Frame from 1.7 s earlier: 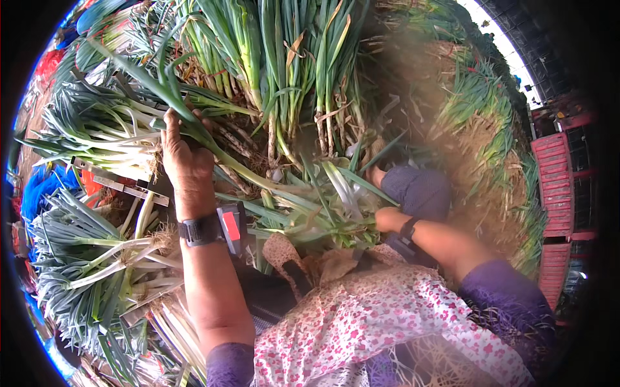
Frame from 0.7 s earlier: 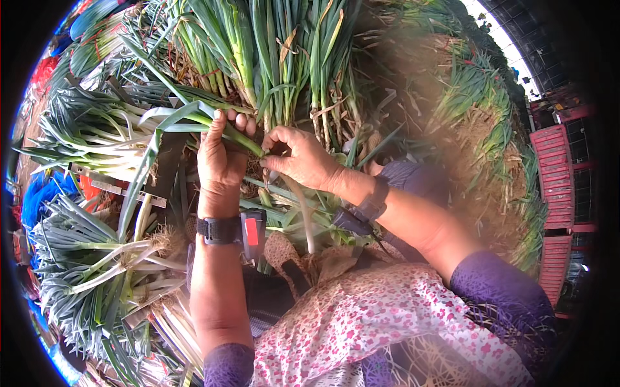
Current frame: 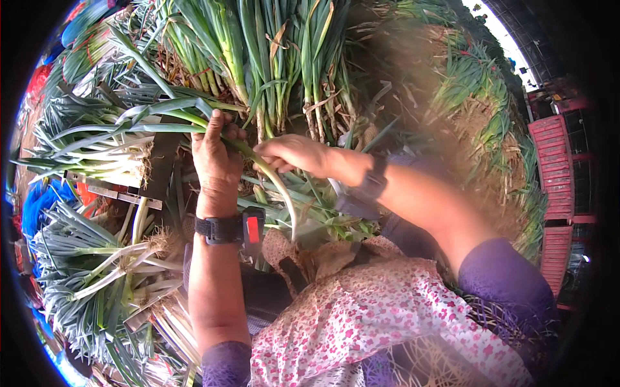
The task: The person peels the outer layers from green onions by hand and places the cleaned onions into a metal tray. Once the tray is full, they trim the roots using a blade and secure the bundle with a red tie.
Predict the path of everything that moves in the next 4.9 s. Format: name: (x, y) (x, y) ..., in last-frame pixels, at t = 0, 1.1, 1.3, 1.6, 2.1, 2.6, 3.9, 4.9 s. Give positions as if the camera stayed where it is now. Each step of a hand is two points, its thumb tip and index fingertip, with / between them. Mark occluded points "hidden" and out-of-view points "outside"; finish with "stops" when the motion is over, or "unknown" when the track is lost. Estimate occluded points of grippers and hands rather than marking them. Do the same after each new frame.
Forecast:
slender green onion: (225, 135) (239, 121) (233, 117) (225, 118) (225, 123) (195, 139) (229, 127) (195, 128)
left hand: (217, 112)/(212, 114) (226, 110)/(232, 108) (219, 108)/(225, 106) (219, 115)/(224, 112) (200, 103)/(214, 94) (165, 119)/(179, 107) (205, 109)/(222, 92) (149, 122)/(171, 109)
right hand: (264, 150)/(258, 164) (265, 153)/(269, 149) (265, 156)/(268, 149) (273, 142)/(272, 145) (258, 150)/(254, 156) (315, 210)/(323, 218) (257, 156)/(266, 150) (275, 211)/(268, 209)

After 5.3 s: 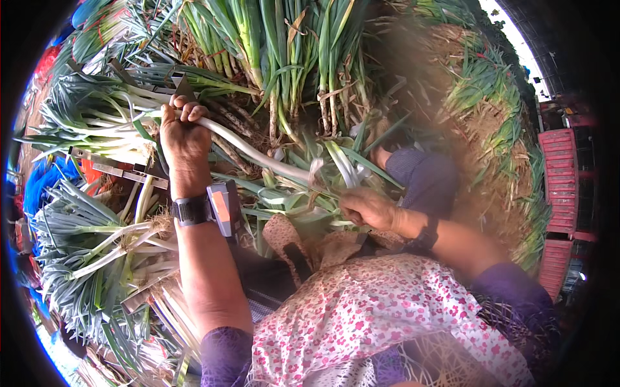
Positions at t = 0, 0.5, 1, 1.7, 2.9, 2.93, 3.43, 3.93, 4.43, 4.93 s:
slender green onion: (201, 122) (203, 122) (289, 88) (123, 117) (132, 105) (132, 105) (132, 105) hidden hidden hidden
left hand: (161, 106)/(174, 100) (166, 107)/(178, 103) (306, 109)/(306, 116) (134, 130)/(135, 135) (138, 129)/(129, 112) (139, 130)/(130, 113) (146, 132)/(137, 119) (135, 137)/(128, 123) (185, 70)/(205, 59) (221, 94)/(232, 88)
right hand: (343, 200)/(345, 213) (299, 180)/(303, 174) (277, 80)/(271, 91) (128, 128)/(131, 111) (137, 126)/(141, 115) (138, 123)/(142, 111) (159, 120)/(164, 109) (226, 105)/(226, 100) (299, 91)/(306, 94) (291, 86)/(300, 83)

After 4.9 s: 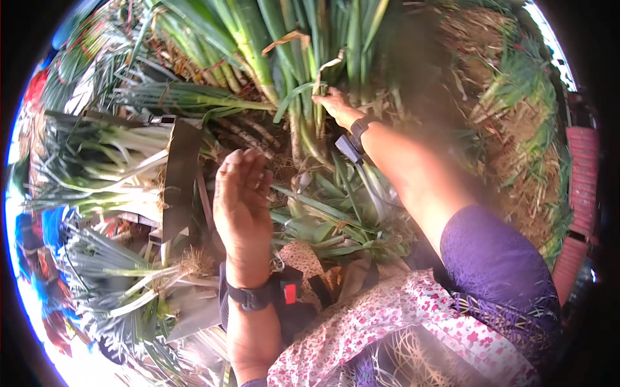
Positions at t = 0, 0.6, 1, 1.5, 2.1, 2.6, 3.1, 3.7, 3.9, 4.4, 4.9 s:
thin green onion: (319, 87) (387, 98) (301, 234) (106, 269) (119, 261) (111, 150) (93, 168) hidden hidden hidden hidden
thick leafy green onion: hidden hidden hidden hidden hidden hidden hidden (328, 73) (344, 83) (323, 153) (299, 202)
left hand: (224, 171)/(236, 154) (281, 185)/(285, 168) (270, 182)/(274, 188) unknown
right hand: (312, 97)/(322, 89) (396, 85)/(377, 74) (357, 264)/(356, 256) (412, 217)/(409, 210) (282, 267)/(248, 248) (166, 148)/(167, 142) (208, 166)/(203, 156) (321, 98)/(325, 98) (337, 107)/(340, 101) (327, 186)/(317, 167) (325, 207)/(328, 200)

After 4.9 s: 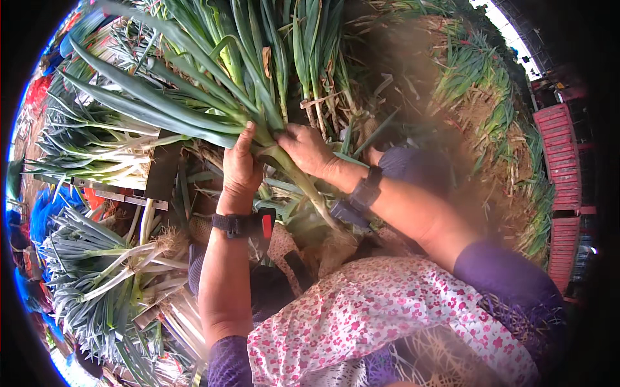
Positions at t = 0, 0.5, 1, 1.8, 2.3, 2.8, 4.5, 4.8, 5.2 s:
thick leafy green onion: (257, 134) (227, 135) (234, 143) (172, 152) (147, 163) (166, 189) hidden hidden hidden
left hand: (251, 127)/(255, 122) (231, 128)/(224, 113) (220, 113)/(233, 105) (140, 123)/(150, 123) (107, 149)/(118, 146) (133, 211)/(145, 188) (239, 381)/(231, 378) (169, 357)/(163, 350) (198, 126)/(208, 115)
right hand: (277, 140)/(281, 142) (290, 154)/(291, 127) (241, 141)/(235, 131) (316, 164)/(305, 162) (373, 224)/(377, 222) (317, 199)/(304, 179) (324, 197)/(322, 194) (330, 156)/(331, 156) (321, 134)/(324, 133)

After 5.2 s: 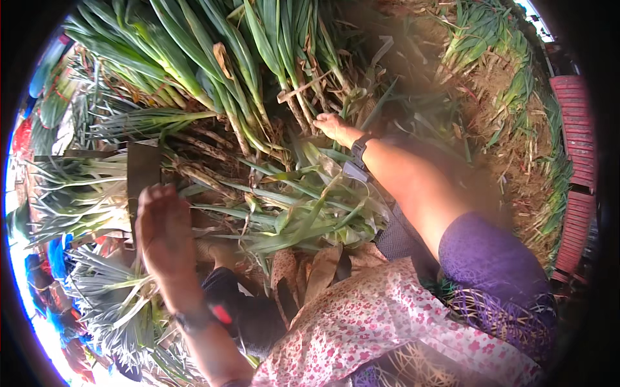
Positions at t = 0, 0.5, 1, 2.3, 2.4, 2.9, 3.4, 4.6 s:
long green onion: (289, 68) (269, 89) (142, 247) (160, 276) (166, 280) (124, 277) (136, 288) (139, 285)
left hand: (144, 210)/(149, 191) (191, 173)/(197, 162) (114, 210)/(131, 198) (181, 220)/(161, 193) (164, 214)/(169, 192) (99, 238)/(105, 226) (127, 220)/(133, 208) (135, 233)/(144, 197)
right hand: (311, 124)/(315, 119) (281, 112)/(286, 121) (333, 243)/(316, 225) (209, 215)/(205, 197) (207, 212)/(205, 211) (362, 227)/(369, 219) (207, 231)/(207, 211) (235, 222)/(223, 202)

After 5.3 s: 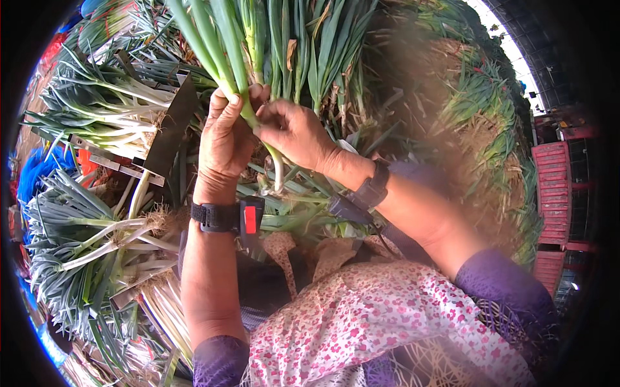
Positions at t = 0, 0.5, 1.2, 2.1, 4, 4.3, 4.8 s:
long green onion: (244, 108) (247, 105) (243, 107) (182, 122) (173, 275) (173, 272) (139, 306)
left hand: (237, 98)/(239, 86) (228, 93)/(240, 75) (233, 96)/(241, 82) (126, 104)/(151, 83) (118, 278)/(124, 275) (118, 288)/(119, 282) (123, 311)/(122, 300)
right hand: (261, 131)/(265, 126) (261, 114)/(260, 122) (256, 118)/(257, 118) (376, 212)/(375, 212) (290, 263)/(273, 249) (283, 240)/(274, 238) (324, 189)/(323, 188)

